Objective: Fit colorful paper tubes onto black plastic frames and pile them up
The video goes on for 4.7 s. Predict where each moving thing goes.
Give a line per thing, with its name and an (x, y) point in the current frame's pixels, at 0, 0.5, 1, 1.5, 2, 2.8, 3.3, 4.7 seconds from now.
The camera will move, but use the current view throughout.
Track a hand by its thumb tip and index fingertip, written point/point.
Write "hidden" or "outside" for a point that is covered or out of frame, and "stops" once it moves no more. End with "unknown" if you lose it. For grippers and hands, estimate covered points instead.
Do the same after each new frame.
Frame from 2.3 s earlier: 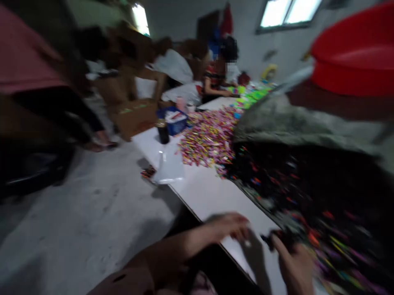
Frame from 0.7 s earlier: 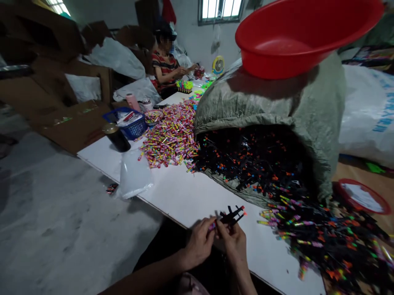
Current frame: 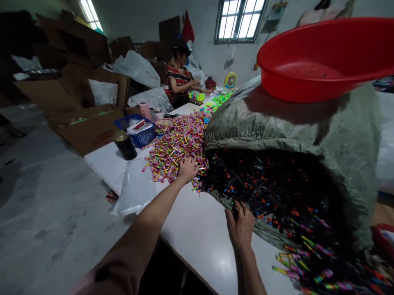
handful of colorful paper tubes: hidden hidden hidden hidden (174, 200) (176, 211) (183, 217) (199, 241)
left hand: (199, 166)/(196, 163) (202, 158)/(198, 154) (201, 153)/(201, 151) (201, 175)/(203, 175) (180, 190)/(178, 188) (180, 208)/(179, 200) (185, 207)/(183, 211) (213, 239)/(208, 229)
right hand: (228, 210)/(233, 201) (231, 213)/(234, 204) (230, 210)/(234, 202) (233, 212)/(233, 204) (206, 204)/(204, 199) (192, 204)/(194, 202) (187, 211)/(189, 215) (243, 246)/(234, 239)

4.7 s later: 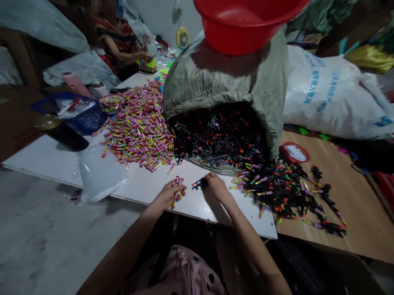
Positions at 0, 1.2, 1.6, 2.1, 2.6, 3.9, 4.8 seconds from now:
handful of colorful paper tubes: (177, 191) (196, 195) (191, 178) (185, 176) (198, 183) (191, 179) (188, 178)
black plastic toy gun frame: (200, 184) (221, 189) (258, 179) hidden hidden hidden hidden
black plastic toy gun frame: hidden hidden hidden (213, 165) (172, 107) (187, 134) (216, 181)
left hand: (187, 185)/(183, 180) (197, 195)/(202, 189) (201, 182)/(201, 183) (194, 176)/(192, 177) (201, 183)/(199, 182) (194, 176)/(194, 175) (198, 175)/(194, 174)
right hand: (211, 182)/(205, 181) (207, 189)/(208, 192) (236, 178)/(234, 179) (218, 165)/(213, 164) (178, 110)/(174, 112) (202, 148)/(205, 140) (202, 175)/(205, 177)

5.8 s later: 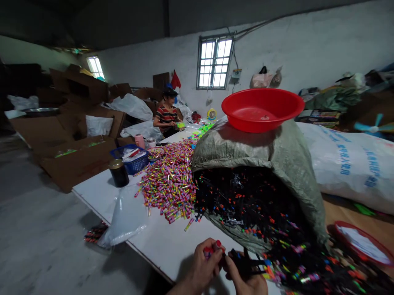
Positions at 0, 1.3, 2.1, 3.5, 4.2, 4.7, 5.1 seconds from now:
handful of colorful paper tubes: (213, 250) (217, 272) (215, 250) (193, 230) (211, 248) hidden hidden
black plastic toy gun frame: hidden hidden (238, 236) (222, 223) (247, 260) (241, 258) hidden
left hand: (221, 245)/(222, 253) (226, 273)/(229, 267) (226, 247)/(220, 242) (203, 226)/(202, 227) (222, 244)/(221, 243) unknown
right hand: (226, 251)/(227, 257) (239, 265)/(237, 270) (235, 244)/(234, 239) (206, 220)/(208, 224) (227, 250)/(228, 249) (238, 258)/(241, 269) (240, 224)/(234, 215)

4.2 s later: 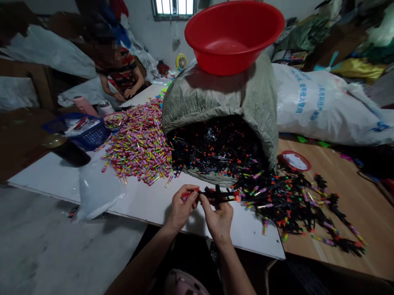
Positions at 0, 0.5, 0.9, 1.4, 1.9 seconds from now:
handful of colorful paper tubes: hidden hidden hidden (191, 203) (187, 178)
right hand: (201, 194)/(203, 192) (212, 195)/(215, 201) (214, 170)/(209, 164) (202, 188)/(198, 188) (201, 205)/(200, 198)

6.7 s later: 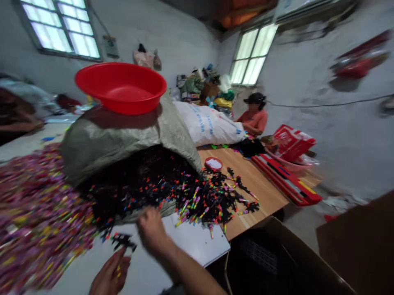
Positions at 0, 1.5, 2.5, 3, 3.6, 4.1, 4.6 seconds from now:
handful of colorful paper tubes: hidden (128, 245) (132, 264) (148, 261) (164, 258) (112, 238) hidden
black plastic toy gun frame: hidden (152, 234) (165, 243) (190, 201) (210, 167) hidden hidden
black plastic toy gun frame: hidden hidden hidden hidden hidden (154, 203) (143, 229)
right hand: (143, 226)/(143, 217) (139, 241)/(141, 234) (150, 252)/(154, 245) unknown

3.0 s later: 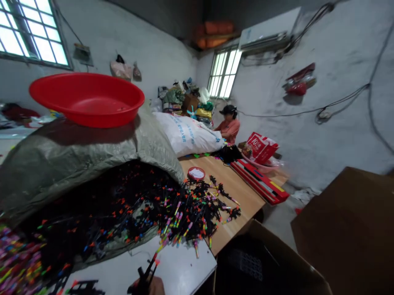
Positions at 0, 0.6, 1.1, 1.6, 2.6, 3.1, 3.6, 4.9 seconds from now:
handful of colorful paper tubes: outside outside (64, 294) hidden (108, 280) (118, 294) hidden hidden
black plastic toy gun frame: (169, 223) (190, 182) hidden hidden hidden hidden hidden hidden
black plastic toy gun frame: hidden hidden (128, 231) (111, 270) (146, 263) (147, 266) (144, 256) hidden

